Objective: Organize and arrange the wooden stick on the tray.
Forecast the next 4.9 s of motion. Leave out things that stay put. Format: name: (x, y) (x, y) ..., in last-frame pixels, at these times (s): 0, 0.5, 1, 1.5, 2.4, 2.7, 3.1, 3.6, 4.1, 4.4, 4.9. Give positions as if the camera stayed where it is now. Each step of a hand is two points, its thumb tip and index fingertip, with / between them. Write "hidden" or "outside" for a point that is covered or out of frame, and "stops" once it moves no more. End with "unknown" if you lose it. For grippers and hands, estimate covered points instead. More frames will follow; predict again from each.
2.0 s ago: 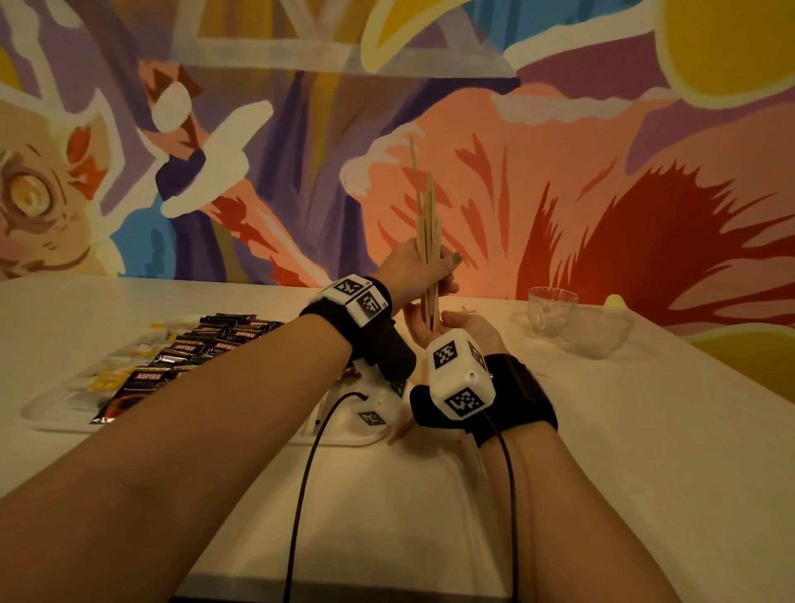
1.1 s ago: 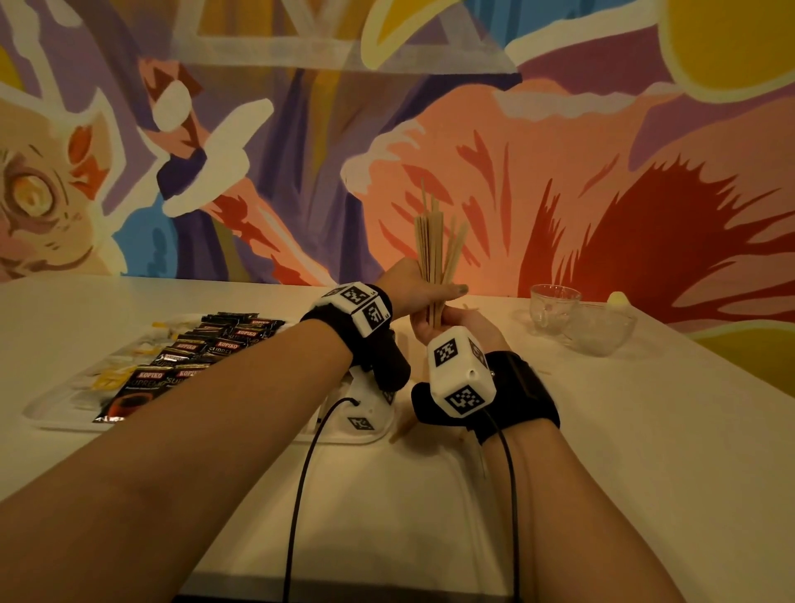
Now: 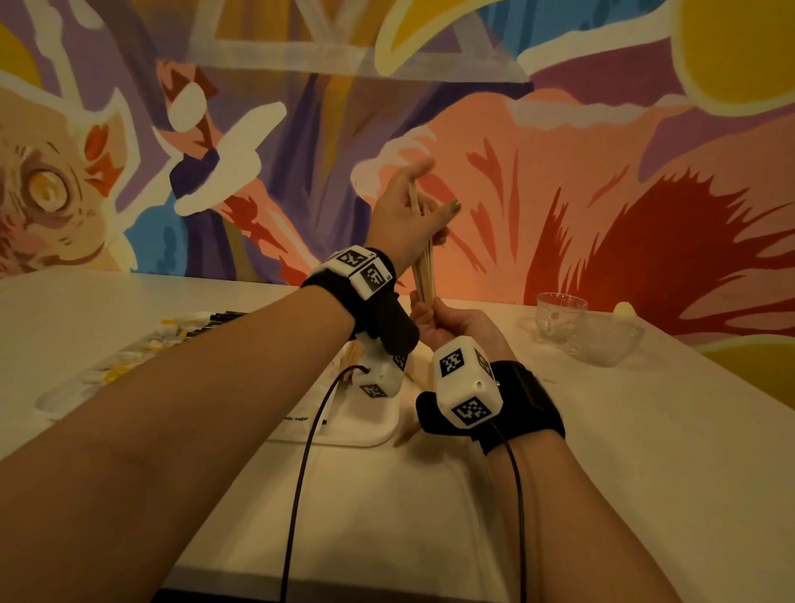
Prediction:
bundle of wooden stir sticks: (424, 259) (428, 271) (390, 290) (373, 342) (373, 362) (374, 363) (372, 369) (371, 373) (370, 388) hidden hidden
small bunch of wooden stir sticks: hidden hidden hidden (398, 411) (398, 411) (398, 411) (398, 411) (398, 411) (398, 411) (398, 411) (469, 417)
left hand: (451, 207)/(427, 168) (458, 218)/(447, 222) (413, 186)/(402, 218) (397, 252)/(380, 282) (383, 292)/(367, 269) (355, 348)/(353, 350) (354, 380)/(352, 378) (340, 405)/(339, 398) (361, 385)/(351, 381) (419, 371)/(417, 378) (438, 421)/(420, 411)
right hand: (428, 303)/(413, 294) (429, 304)/(407, 299) (392, 299)/(363, 294) (352, 355)/(351, 356) (351, 368)/(345, 361) (348, 385)/(339, 379) (360, 403)/(339, 386) (362, 411)/(351, 394) (384, 383)/(378, 372) (466, 358)/(458, 357) (499, 423)/(511, 421)

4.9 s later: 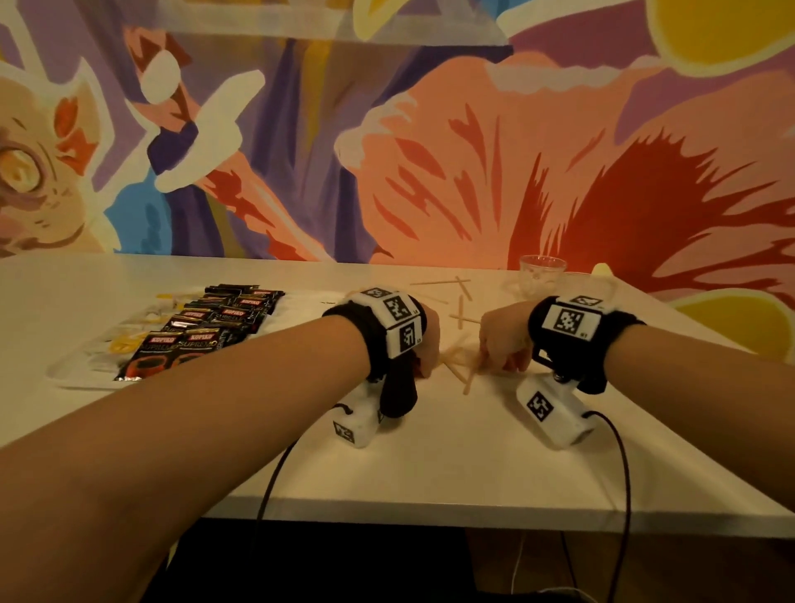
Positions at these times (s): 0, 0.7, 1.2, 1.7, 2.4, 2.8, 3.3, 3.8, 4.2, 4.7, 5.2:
small bunch of wooden stir sticks: (460, 354) (469, 346) (486, 338) (439, 260) (438, 248) (429, 239) (444, 238) (445, 253) (467, 246) (472, 246) (478, 226)
left hand: (431, 370)/(414, 364) (449, 342)/(428, 341) (462, 358)/(447, 334) (424, 281)/(432, 297) (426, 286)/(427, 282) (425, 273)/(417, 279) (427, 275)/(426, 273) (416, 297)/(418, 293) (420, 255)/(419, 264) (441, 277)/(430, 271) (444, 226)/(437, 231)
right hand: (486, 370)/(497, 369) (485, 374)/(490, 370) (534, 301)/(529, 308) (480, 322)/(498, 313) (450, 308)/(471, 303) (473, 293)/(476, 288) (456, 272)/(471, 275) (458, 291)/(469, 285) (464, 288)/(469, 287) (465, 288)/(463, 288) (470, 256)/(462, 255)

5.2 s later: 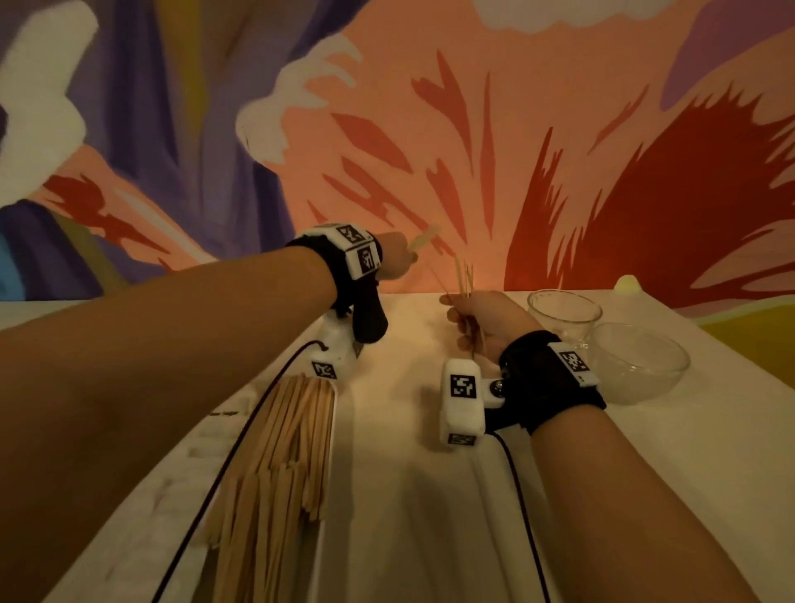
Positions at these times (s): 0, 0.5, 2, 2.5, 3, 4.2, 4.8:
small bunch of wooden stir sticks: (468, 298) (441, 277) (327, 394) (306, 432) (302, 457) (238, 597) (232, 584)
left hand: (412, 256)/(402, 270) (463, 225)/(424, 283) (355, 400)/(365, 431) (354, 433)/(331, 488) (353, 473)/(355, 530) outside outside
right hand: (455, 303)/(442, 304) (462, 245)/(410, 295) (425, 407)/(289, 546) (413, 217)/(377, 183) (290, 267)/(276, 284) (230, 522)/(239, 543) outside/(270, 554)

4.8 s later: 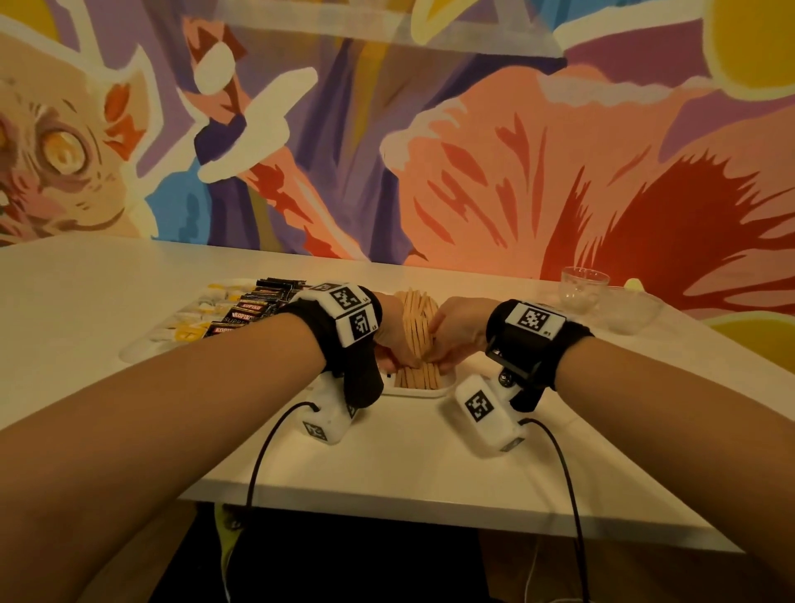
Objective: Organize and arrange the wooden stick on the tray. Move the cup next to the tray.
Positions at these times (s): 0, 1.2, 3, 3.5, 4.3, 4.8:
white tray with sachets: (292, 333) (311, 340) (163, 240) (105, 229) (214, 214) (214, 214)
left hand: (409, 359)/(404, 351) (322, 297)/(319, 309) (157, 287)/(167, 291) unknown
right hand: (432, 357)/(426, 346) (448, 331)/(454, 337) (280, 283)/(271, 280) (212, 273)/(205, 263) (224, 255)/(223, 256) (487, 276)/(484, 275)

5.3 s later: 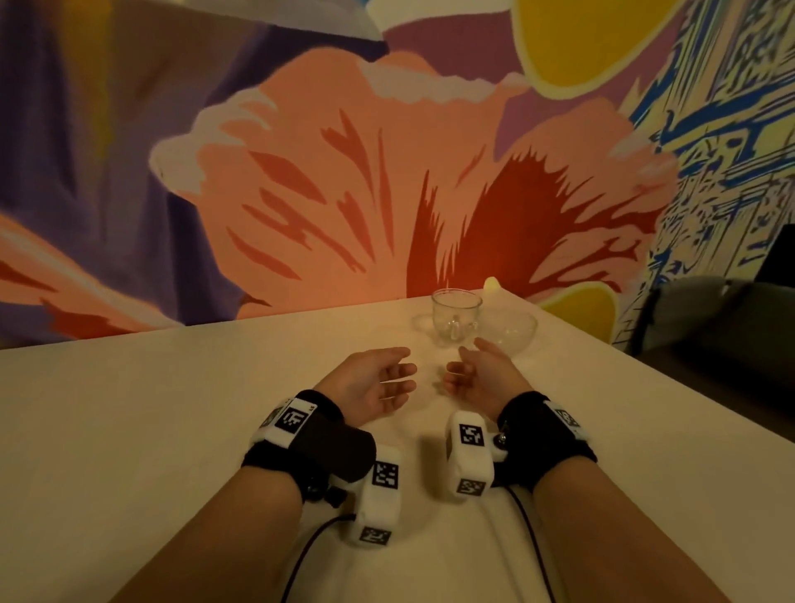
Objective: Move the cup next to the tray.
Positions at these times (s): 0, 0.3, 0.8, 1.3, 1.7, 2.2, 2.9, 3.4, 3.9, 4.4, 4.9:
wide round glass cup: (506, 331) (506, 331) (434, 343) (392, 342) (348, 333) (346, 335) (188, 351) outside outside outside outside
tall clear glass cup: (456, 315) (456, 315) (456, 315) (456, 315) (448, 310) (443, 316) (306, 314) outside outside outside outside
left hand: (406, 355)/(412, 354) (378, 363)/(386, 361) (385, 357)/(398, 354) (370, 354)/(375, 362) (349, 347)/(354, 353) (339, 341)/(350, 358) (158, 352)/(175, 371) outside outside outside outside
right hand: (458, 354)/(474, 341) (443, 349)/(463, 327) (395, 383)/(391, 357) (420, 360)/(408, 355) (426, 337)/(429, 328) (434, 315)/(424, 335) (307, 324)/(298, 342) outside outside outside outside

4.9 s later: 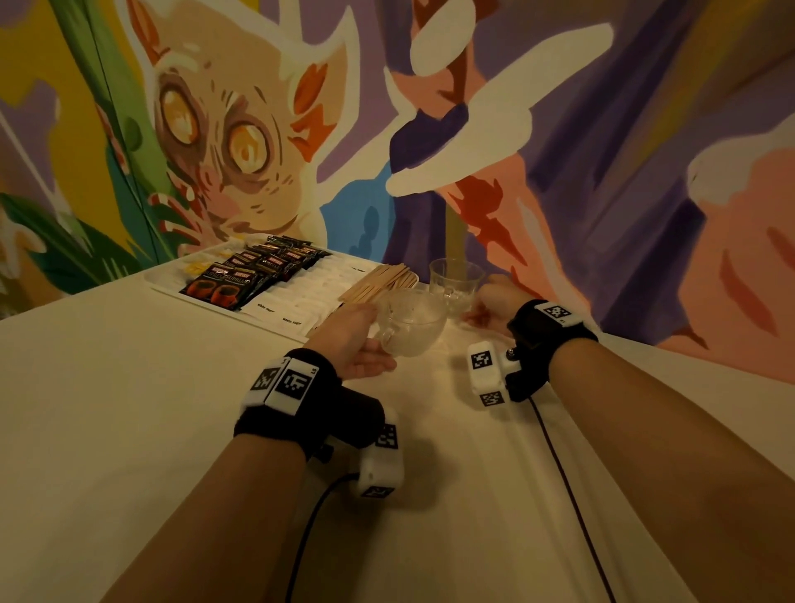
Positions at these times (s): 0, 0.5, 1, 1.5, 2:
left hand: (377, 304)/(376, 312) (399, 358)/(367, 294) (410, 358)/(393, 309) stops
right hand: (476, 316)/(470, 285) (449, 304)/(471, 286) (444, 299)/(470, 280) stops

